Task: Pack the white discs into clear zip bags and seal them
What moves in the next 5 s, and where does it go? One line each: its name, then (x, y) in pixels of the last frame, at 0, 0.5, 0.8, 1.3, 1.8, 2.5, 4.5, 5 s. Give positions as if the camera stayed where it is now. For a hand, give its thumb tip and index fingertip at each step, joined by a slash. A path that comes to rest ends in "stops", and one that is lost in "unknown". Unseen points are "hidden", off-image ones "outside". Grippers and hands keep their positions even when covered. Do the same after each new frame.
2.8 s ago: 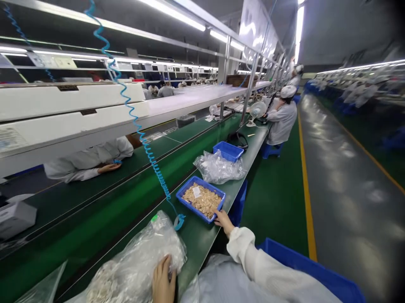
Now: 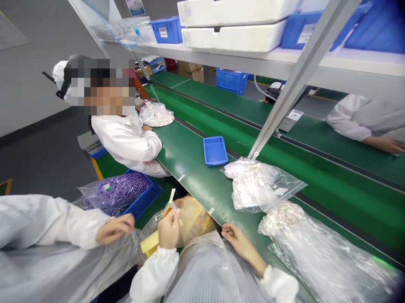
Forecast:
clear plastic bag of yellow paper scraps: (184, 223) (171, 244) (165, 247) (165, 231) (160, 226) (158, 219) hidden (144, 236)
long strip of cream tape: (172, 195) (153, 225) (144, 232) (141, 220) (141, 211) (133, 208) hidden (113, 244)
left hand: (176, 212)/(179, 218) (167, 240)/(171, 246) (159, 243)/(163, 245) (155, 230)/(159, 231) (153, 221)/(157, 223) (148, 215)/(152, 218) unknown
right hand: (223, 232)/(222, 228) (215, 212)/(214, 211) (212, 211)/(215, 214) (215, 209)/(217, 212) (213, 209)/(216, 212) (194, 231)/(197, 233) (183, 176)/(186, 175) (183, 177)/(185, 175)

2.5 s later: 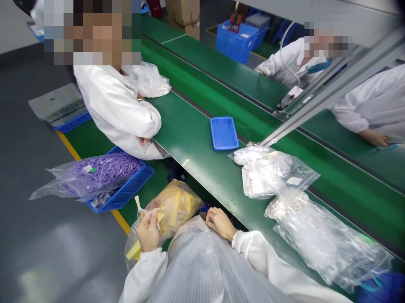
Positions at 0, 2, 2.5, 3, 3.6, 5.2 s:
clear plastic bag of yellow paper scraps: (168, 212) hidden (152, 228) (150, 233) (149, 235) hidden
short strip of cream tape: (185, 162) (184, 165) (184, 165) (184, 165) (184, 166) (245, 194)
long strip of cream tape: (137, 202) hidden (115, 242) (111, 249) (109, 253) hidden
right hand: (205, 219)/(208, 221) (187, 161)/(189, 159) (186, 162)/(188, 160) (186, 162)/(188, 160) (186, 163)/(189, 161) (245, 192)/(245, 196)

